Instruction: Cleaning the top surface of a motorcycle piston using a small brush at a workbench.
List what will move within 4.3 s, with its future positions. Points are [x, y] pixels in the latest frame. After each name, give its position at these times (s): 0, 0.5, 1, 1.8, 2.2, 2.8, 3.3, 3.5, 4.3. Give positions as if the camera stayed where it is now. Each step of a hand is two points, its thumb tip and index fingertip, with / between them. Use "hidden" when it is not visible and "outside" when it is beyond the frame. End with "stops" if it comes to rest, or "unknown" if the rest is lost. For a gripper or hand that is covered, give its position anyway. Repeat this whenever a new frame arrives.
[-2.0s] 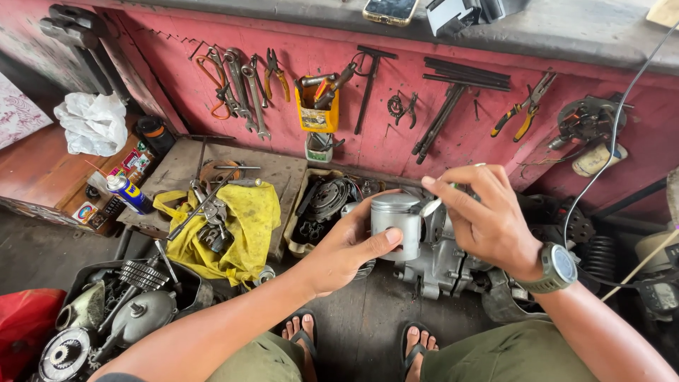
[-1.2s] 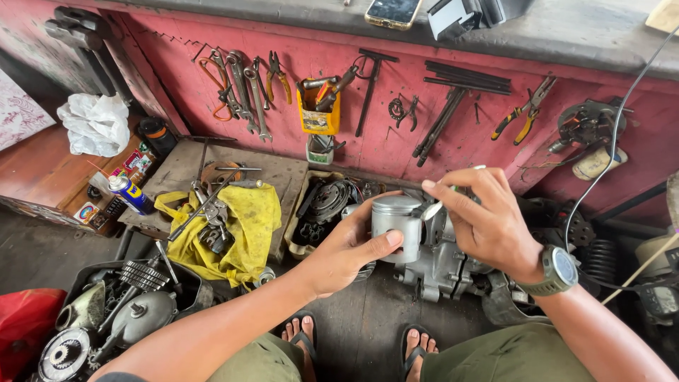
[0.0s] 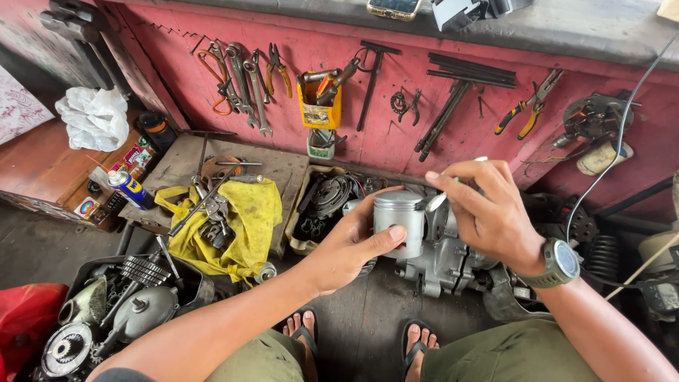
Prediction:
right hand: [449, 188]/[432, 179] [447, 195]/[427, 188] [453, 184]/[431, 176] [448, 197]/[425, 186] [451, 190]/[429, 177] [447, 188]/[443, 182] [439, 197]/[437, 192] [447, 191]/[444, 185] [454, 195]/[448, 188]

